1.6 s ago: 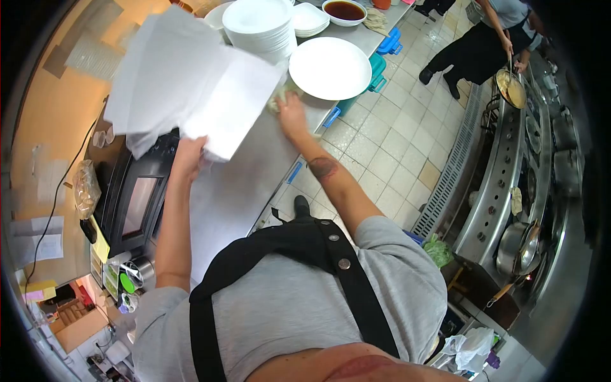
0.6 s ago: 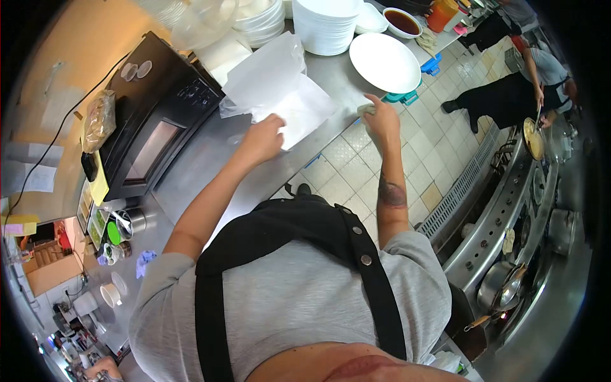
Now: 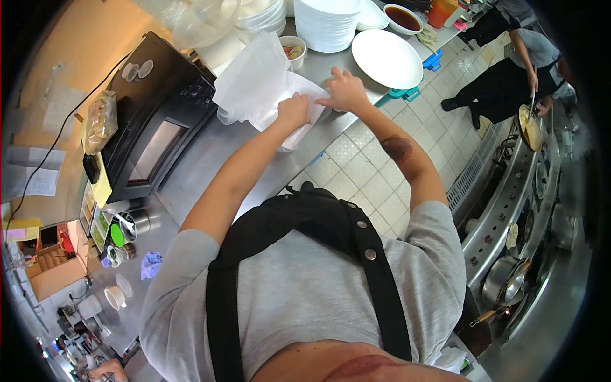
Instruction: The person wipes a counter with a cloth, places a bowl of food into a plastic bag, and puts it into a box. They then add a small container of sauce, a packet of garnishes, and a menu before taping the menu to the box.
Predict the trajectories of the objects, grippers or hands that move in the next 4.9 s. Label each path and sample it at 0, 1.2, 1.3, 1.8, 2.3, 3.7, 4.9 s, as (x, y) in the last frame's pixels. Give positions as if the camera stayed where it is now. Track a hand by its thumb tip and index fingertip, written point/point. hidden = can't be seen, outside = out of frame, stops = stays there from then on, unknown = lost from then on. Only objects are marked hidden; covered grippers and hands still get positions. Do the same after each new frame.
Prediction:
white paper-lined takeout box: (272, 95) (275, 97) (274, 97) (272, 101) (272, 100) (265, 124) (265, 124)
pale green cloth: (336, 98) (341, 105) (346, 104) (347, 162) (211, 215) (196, 224) (143, 278)
small clear sauce cup: hidden hidden hidden hidden (179, 257) (172, 261) (158, 331)
left hand: (305, 121)/(301, 107) (273, 132)/(270, 129) (276, 134)/(271, 128) (217, 203)/(212, 194) (185, 257)/(179, 250) (177, 264)/(172, 256) (156, 336)/(153, 326)
right hand: (323, 100)/(334, 90) (332, 93)/(342, 94) (338, 88)/(349, 93) (348, 149)/(346, 146) (253, 147)/(265, 127) (198, 225)/(200, 208) (156, 305)/(143, 298)

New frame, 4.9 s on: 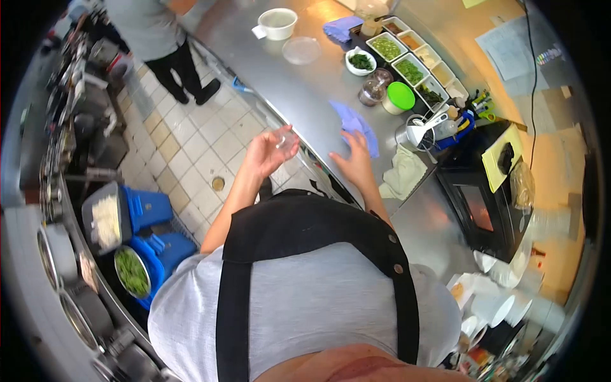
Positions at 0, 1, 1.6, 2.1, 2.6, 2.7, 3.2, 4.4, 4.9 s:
small clear sauce cup: (284, 140) (295, 12) (359, 2) (374, 12) (383, 17) (385, 19) (384, 12) (377, 3) (352, 6)
left hand: (277, 135)/(290, 128) (299, 14)/(301, 8) (358, 6)/(362, 0) (370, 14)/(377, 10) (378, 19)/(383, 15) (380, 20)/(386, 16) (380, 14)/(388, 4) (380, 7)/outside (354, 9)/(355, 1)
right hand: (335, 154)/(347, 132) (396, 28)/(400, 31) (399, 25)/(400, 27) (399, 26)/(400, 28) (400, 33)/(398, 32) (399, 33)/(398, 33) (408, 28)/(407, 27) (390, 44)/(396, 44) (400, 48)/(401, 51)

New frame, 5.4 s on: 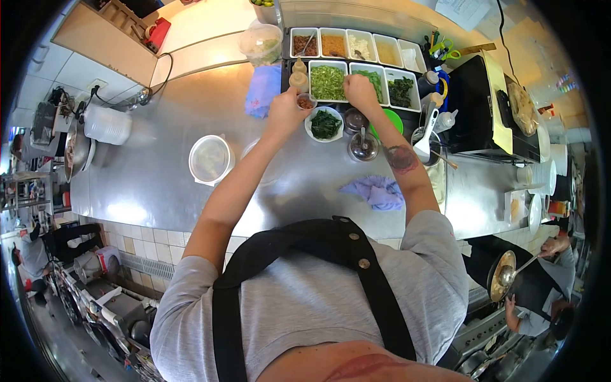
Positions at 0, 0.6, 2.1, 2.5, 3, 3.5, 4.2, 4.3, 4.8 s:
small clear sauce cup: (305, 101) (331, 83) (331, 89) (325, 140) (290, 305) (274, 302) (283, 281) (284, 278) hidden
small clear cup lid: hidden hidden hidden hidden hidden (263, 269) (283, 279) (283, 278) hidden
small metal garnish spoon: hidden (344, 77) (342, 75) (326, 85) hidden hidden hidden hidden hidden
left hand: (310, 111)/(299, 95) (327, 90)/(312, 74) (327, 95)/(312, 76) (323, 117)/(305, 94) (311, 182)/(303, 157) (278, 194)/(286, 187) (308, 220)/(303, 197) stops
right hand: (347, 82)/(349, 83) (352, 74)/(352, 75) (351, 74)/(354, 73) (331, 91)/(329, 89) (318, 192)/(314, 158) (303, 218)/(310, 201) (307, 217)/(307, 200) (309, 212)/(308, 200) (307, 204)/(307, 202)

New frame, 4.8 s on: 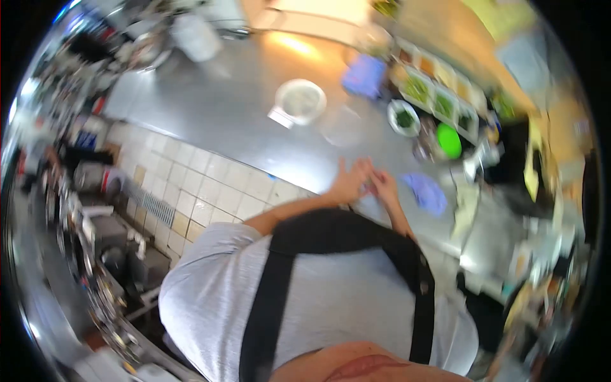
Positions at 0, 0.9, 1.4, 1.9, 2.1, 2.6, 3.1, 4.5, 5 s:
pale green cloth: (465, 207) (465, 207) (465, 207) (465, 207) (465, 207) (465, 207) (465, 207) hidden (248, 269)
crumpled purple cloth: (426, 193) (426, 193) (426, 193) (424, 195) (402, 238) (442, 191) (424, 203) hidden hidden
left hand: (368, 192)/(370, 164) (369, 195)/(370, 165) (369, 191)/(372, 164) (362, 175)/(368, 157) (367, 167)/(372, 150) unknown
right hand: (372, 173)/(370, 173) (371, 178)/(371, 170) (372, 178)/(374, 169) (413, 206)/(416, 198) (409, 236)/(408, 227) (435, 202)/(440, 192) (434, 213)/(439, 202) (393, 193)/(397, 190) (240, 251)/(247, 249)

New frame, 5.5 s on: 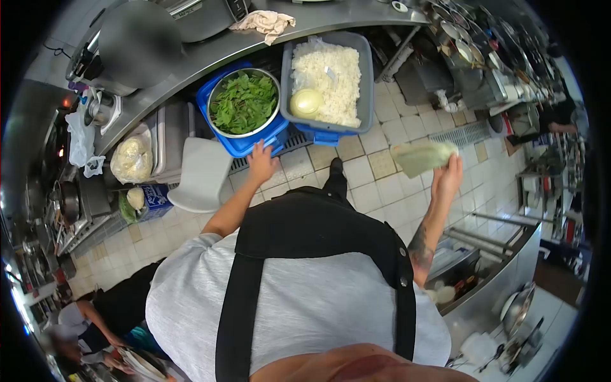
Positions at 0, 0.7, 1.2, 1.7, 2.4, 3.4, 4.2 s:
pale green cloth: (423, 157) (332, 12) (230, 45) (176, 59) (140, 105) (197, 57) (197, 57)
pale pink towel: (264, 23) (261, 19) (155, 105) (130, 194) (153, 223) (149, 142) (206, 243)
left hand: (277, 160)/(270, 147) (280, 27)/(278, 17) (140, 113)/(135, 111) (119, 204)/(117, 202) (148, 239)/(146, 234) (128, 180)/(130, 177) (151, 260)/(161, 252)
right hand: (453, 154)/(449, 153) outside/(358, 0) (224, 48)/(227, 35) (175, 61)/(172, 52) (135, 110)/(131, 102) (143, 123)/(137, 124) (234, 223)/(213, 226)

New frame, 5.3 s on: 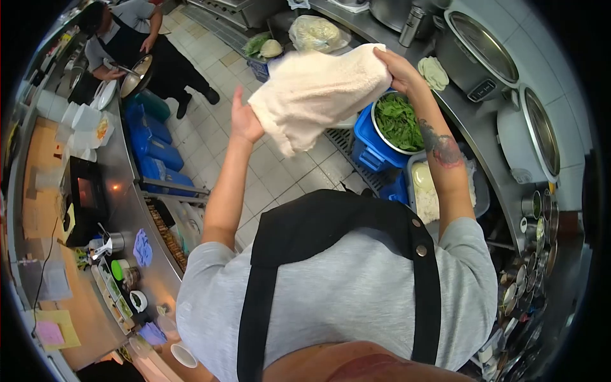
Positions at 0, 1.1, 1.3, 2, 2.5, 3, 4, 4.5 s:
pale pink towel: (315, 93) (332, 117) (350, 127) (364, 133) (379, 108) (439, 120) (466, 103) hidden
left hand: (249, 87)/(273, 84) (240, 88)/(248, 87) (308, 100)/(308, 85) (349, 99)/(350, 80) (352, 97)/(377, 98) (410, 102)/(408, 107) (259, 172)/(259, 175) (294, 82)/(296, 90)
right hand: (373, 47)/(365, 50) (414, 83)/(408, 88) (389, 82)/(382, 88) (375, 104)/(373, 103) (384, 84)/(383, 86) (450, 113)/(444, 112) (368, 56)/(367, 58) (347, 42)/(349, 50)

